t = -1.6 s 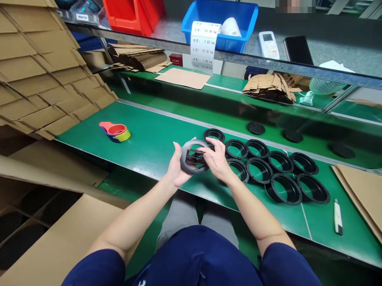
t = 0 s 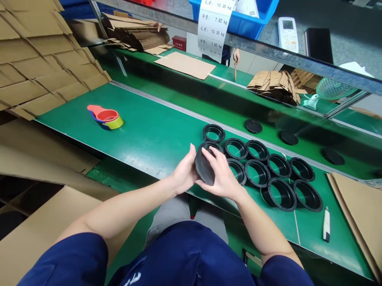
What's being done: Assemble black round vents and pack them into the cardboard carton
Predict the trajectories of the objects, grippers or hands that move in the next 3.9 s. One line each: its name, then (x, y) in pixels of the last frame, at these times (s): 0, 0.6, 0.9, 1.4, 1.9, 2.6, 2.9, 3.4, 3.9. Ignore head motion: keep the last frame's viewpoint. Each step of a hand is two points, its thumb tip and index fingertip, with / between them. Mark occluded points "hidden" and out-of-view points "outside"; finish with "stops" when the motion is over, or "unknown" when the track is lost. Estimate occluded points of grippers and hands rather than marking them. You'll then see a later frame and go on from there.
black round louvered vent: (205, 165) (183, 150) (167, 150) (160, 152) (158, 133) (159, 137) stops
black round louvered vent: (253, 126) (253, 126) (253, 126) (253, 126) (245, 121) (192, 138) (198, 145) (199, 144) (211, 130)
black plastic mounting ring: (213, 153) (173, 150) hidden hidden hidden hidden hidden hidden hidden
left hand: (193, 142)/(207, 147) (171, 150)/(170, 145) (151, 151)/(150, 149) (151, 144)/(146, 132) (172, 148)/(178, 136) (182, 125)/(194, 124) (189, 131)/(200, 129) (190, 132)/(202, 134) (192, 136)/(198, 139)
right hand: (198, 182)/(205, 148) (178, 168)/(181, 138) (160, 170)/(162, 140) (156, 147)/(158, 134) (250, 111)/(252, 112) (204, 139)/(200, 130) (209, 139)/(199, 140) (203, 154)/(200, 140) (203, 138)/(212, 120)

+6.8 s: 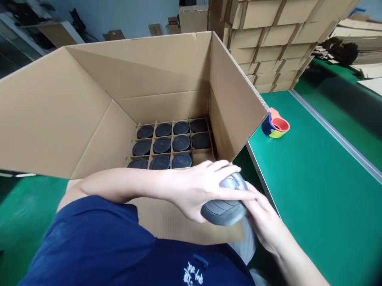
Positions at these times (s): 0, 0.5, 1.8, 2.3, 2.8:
black round louvered vent: (225, 200) (205, 156) hidden hidden hidden
left hand: (209, 219)/(255, 205) (201, 165)/(212, 152) unknown
right hand: (238, 188)/(228, 175) (309, 239)/(313, 227) (298, 227)/(301, 219) unknown

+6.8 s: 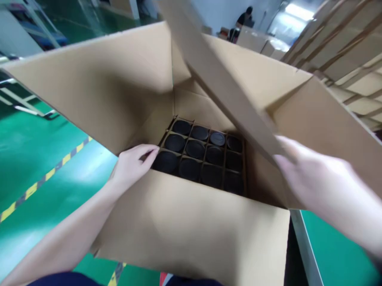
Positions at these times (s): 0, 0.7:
flat cardboard sheet: (230, 91) (204, 146)
left hand: (155, 151)/(158, 151) (206, 169)/(209, 150)
right hand: (274, 157)/(263, 137) (217, 196)/(216, 172)

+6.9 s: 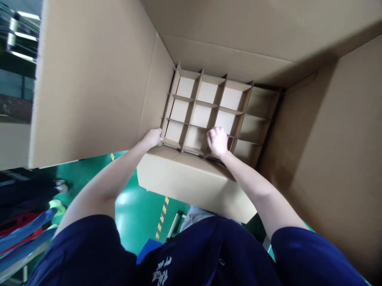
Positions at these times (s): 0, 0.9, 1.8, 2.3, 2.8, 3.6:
cardboard divider grid: (215, 117) (214, 118) (214, 119) (214, 119) (214, 119) (229, 140)
left hand: (161, 142)/(161, 139) (159, 142)/(160, 139) (161, 143)/(160, 138) (169, 136)/(167, 133) (192, 145)/(200, 138) (254, 175)/(247, 173)
right hand: (205, 136)/(206, 134) (187, 145)/(179, 146) (175, 149)/(170, 146) (208, 135)/(205, 134) (238, 198)/(233, 192) (277, 251)/(272, 241)

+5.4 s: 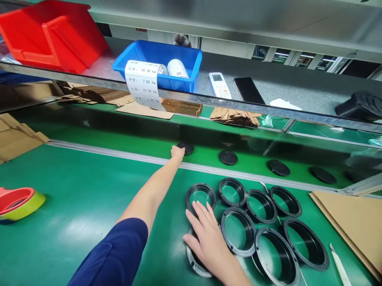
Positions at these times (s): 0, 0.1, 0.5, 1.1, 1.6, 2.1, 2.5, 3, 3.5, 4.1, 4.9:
black round louvered vent: hidden (184, 148) (194, 164) outside outside outside outside (151, 276) (100, 275) (118, 225) (90, 236)
black round louvered vent: (228, 157) (228, 157) (228, 157) (228, 157) (228, 157) (228, 157) (228, 157) (228, 157) (228, 157) (216, 155) (170, 200)
black plastic mounting ring: (200, 256) (200, 256) (200, 256) (200, 256) (200, 256) (200, 256) (200, 256) (153, 251) hidden hidden hidden
right hand: (184, 236)/(184, 213) (190, 233)/(187, 214) (217, 206)/(214, 194) outside/(195, 252) outside/(188, 263) outside/(181, 259) outside/(209, 242) outside/(165, 226) (109, 268)/(126, 217) (213, 149)/(216, 151) (157, 236)/(177, 221)

